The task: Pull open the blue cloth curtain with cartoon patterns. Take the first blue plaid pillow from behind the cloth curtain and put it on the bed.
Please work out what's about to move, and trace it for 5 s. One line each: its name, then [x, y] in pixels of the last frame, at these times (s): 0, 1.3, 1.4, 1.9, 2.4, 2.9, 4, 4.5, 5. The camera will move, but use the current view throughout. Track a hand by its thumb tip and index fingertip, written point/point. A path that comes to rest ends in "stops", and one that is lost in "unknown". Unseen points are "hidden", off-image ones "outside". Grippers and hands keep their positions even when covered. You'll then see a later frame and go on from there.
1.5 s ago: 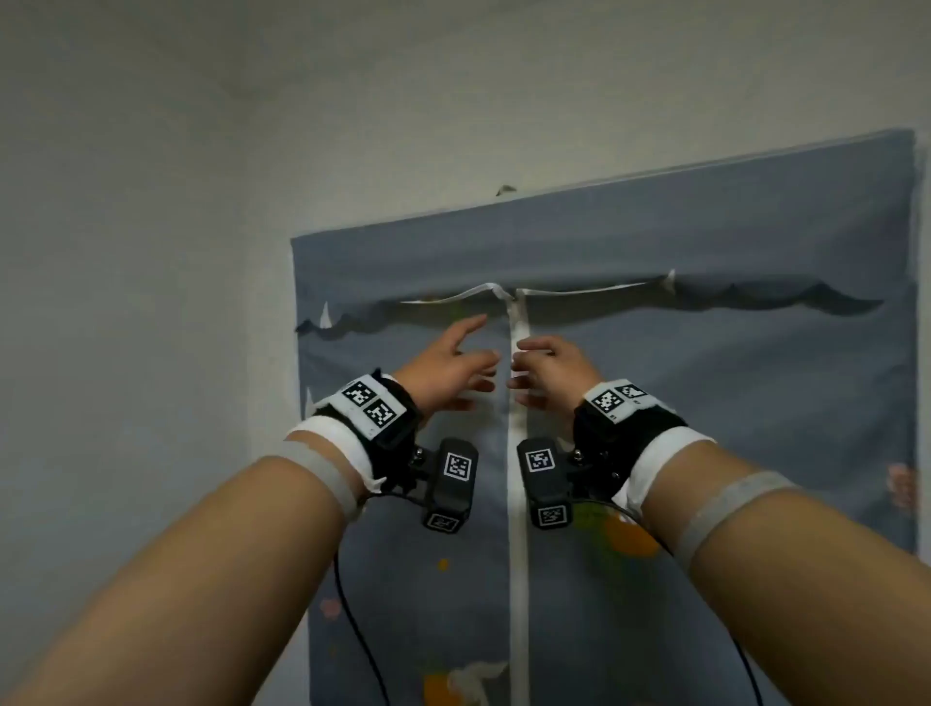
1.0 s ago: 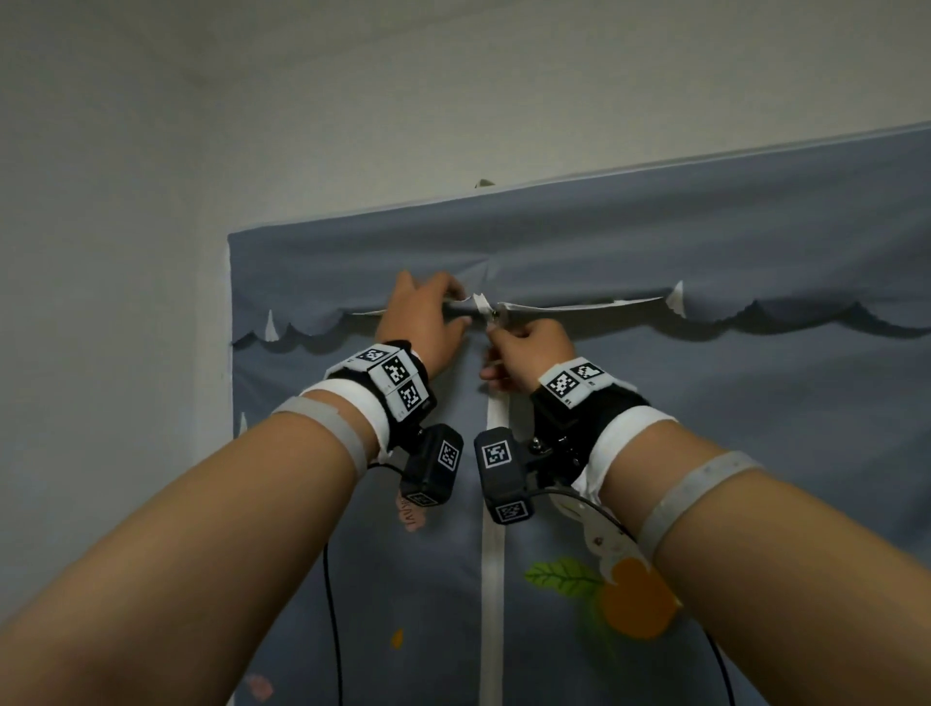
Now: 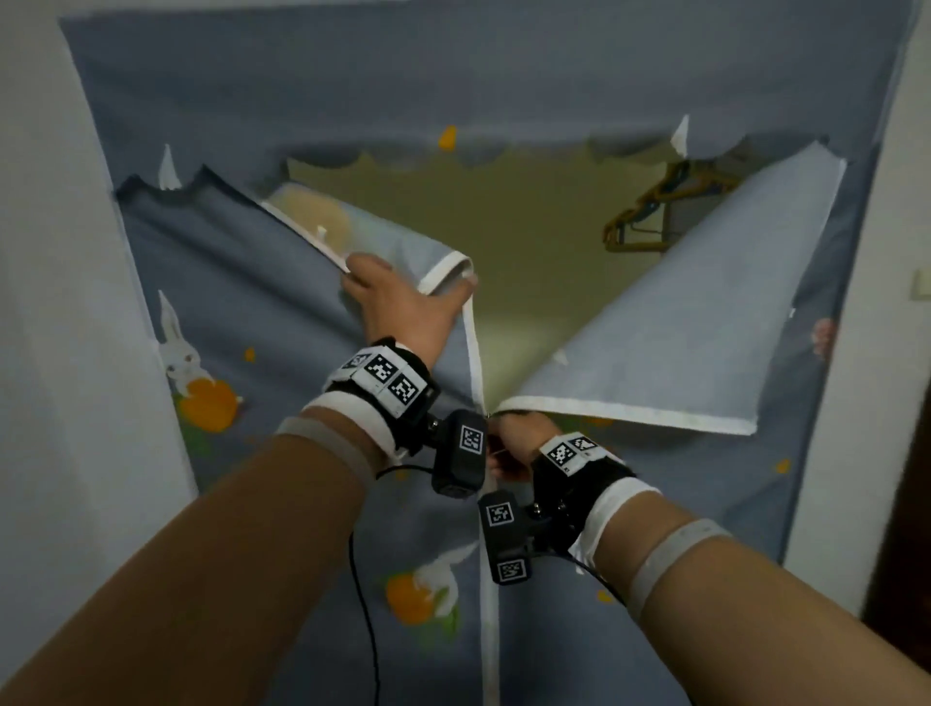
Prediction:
blue cartoon-patterned cloth curtain: [640, 364] [618, 638] [609, 639] [598, 652] [606, 686] outside [670, 612] [779, 611] [722, 676]
blue plaid pillow: hidden [528, 658] [528, 658] [528, 658] [528, 658] [528, 658] [528, 658] [528, 658] [562, 652]
left hand: [476, 278]/[392, 271] outside/[463, 695] outside/[458, 700] outside outside outside outside outside [509, 678]/[476, 652]
right hand: [487, 429]/[483, 442] outside outside outside outside outside outside outside outside

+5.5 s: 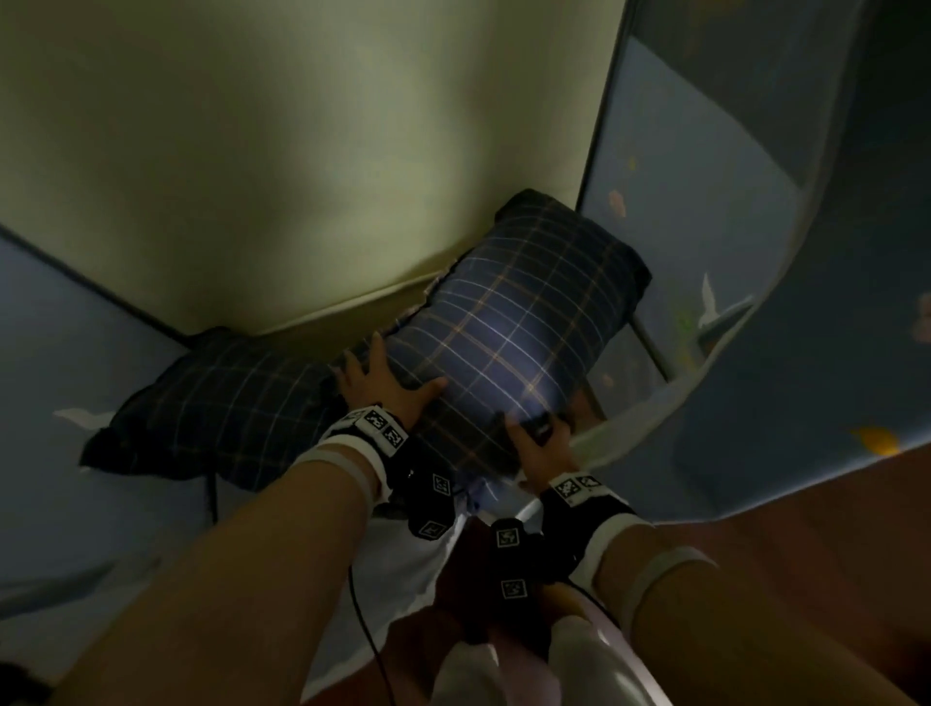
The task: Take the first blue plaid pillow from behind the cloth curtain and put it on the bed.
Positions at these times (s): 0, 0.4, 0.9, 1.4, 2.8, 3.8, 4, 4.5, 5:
blue plaid pillow: [509, 328] [519, 337] [493, 339] [462, 307] hidden hidden hidden hidden hidden
left hand: [447, 377]/[372, 334] [433, 362]/[417, 367] [407, 313]/[393, 317] outside/[297, 682] unknown
right hand: [503, 420]/[539, 418] [492, 420]/[545, 414] [582, 350]/[597, 374] [680, 551]/[670, 451] unknown

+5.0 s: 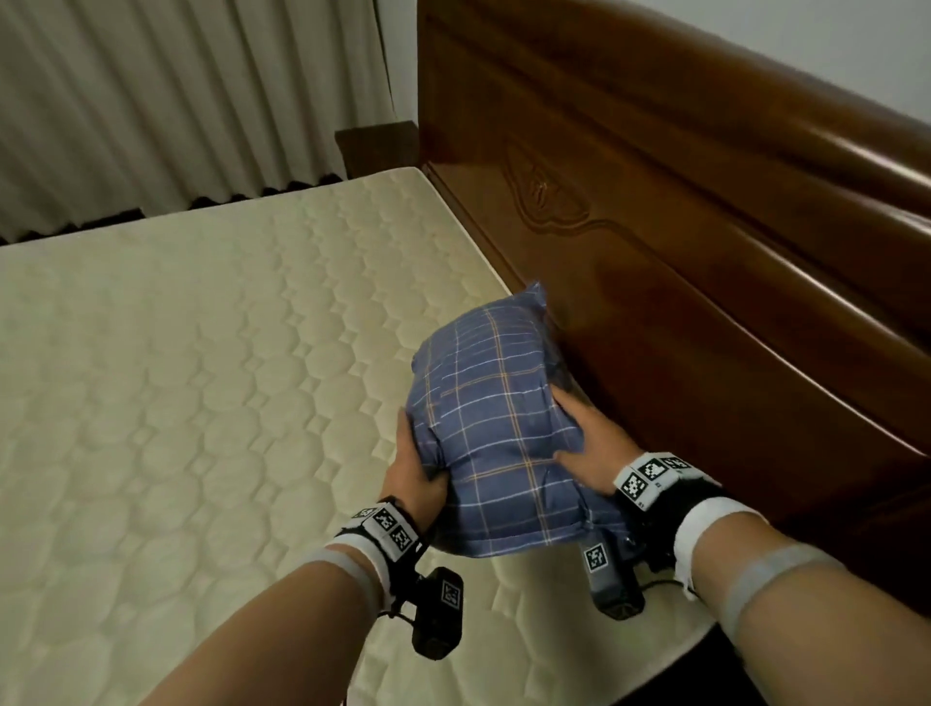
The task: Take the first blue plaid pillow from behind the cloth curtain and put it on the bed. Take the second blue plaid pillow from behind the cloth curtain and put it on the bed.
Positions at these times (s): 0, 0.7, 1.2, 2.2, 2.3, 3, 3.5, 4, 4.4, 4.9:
blue plaid pillow: [492, 422] [506, 430] [488, 327] [419, 215] stops
left hand: [449, 468]/[404, 409] [522, 395]/[508, 394] [490, 314]/[455, 256] [419, 227]/[404, 218] [425, 237]/[416, 228] [712, 340]/[714, 347] [859, 445]/[874, 454] outside unknown
right hand: [557, 452]/[549, 384] [593, 424]/[589, 372] [548, 313]/[550, 258] [459, 203]/[473, 175] [466, 220]/[478, 199] [766, 346]/[743, 339] [906, 467]/[881, 451] outside unknown

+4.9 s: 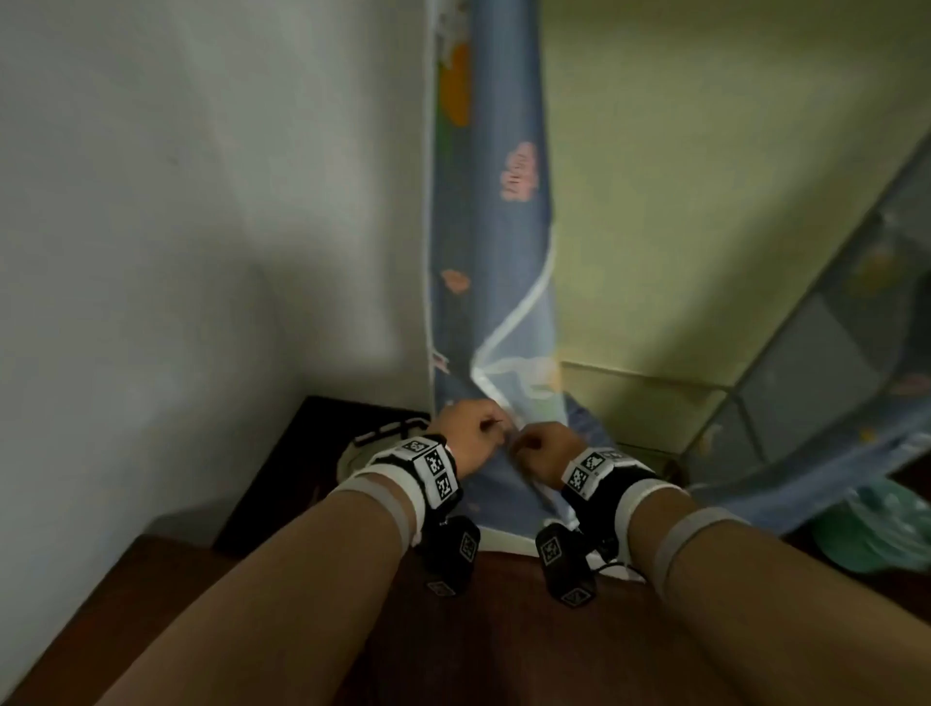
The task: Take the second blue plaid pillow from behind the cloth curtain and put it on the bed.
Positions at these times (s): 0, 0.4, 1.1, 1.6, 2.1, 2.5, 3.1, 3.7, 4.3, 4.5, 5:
blue plaid pillow: [585, 422] [585, 422] [545, 398] [593, 376] [645, 361] [621, 342] [300, 549] outside hidden hidden hidden
left hand: [501, 430]/[510, 437] [618, 460]/[613, 451] [590, 463]/[582, 468] [609, 391]/[602, 400] [613, 389]/[610, 385] [542, 445]/[535, 430] outside outside unknown
right hand: [524, 456]/[509, 462] [652, 471]/[648, 481] [649, 455]/[644, 453] [653, 388]/[662, 392] [739, 374]/[730, 407] [697, 399]/[671, 384] [499, 579]/[457, 494] outside unknown

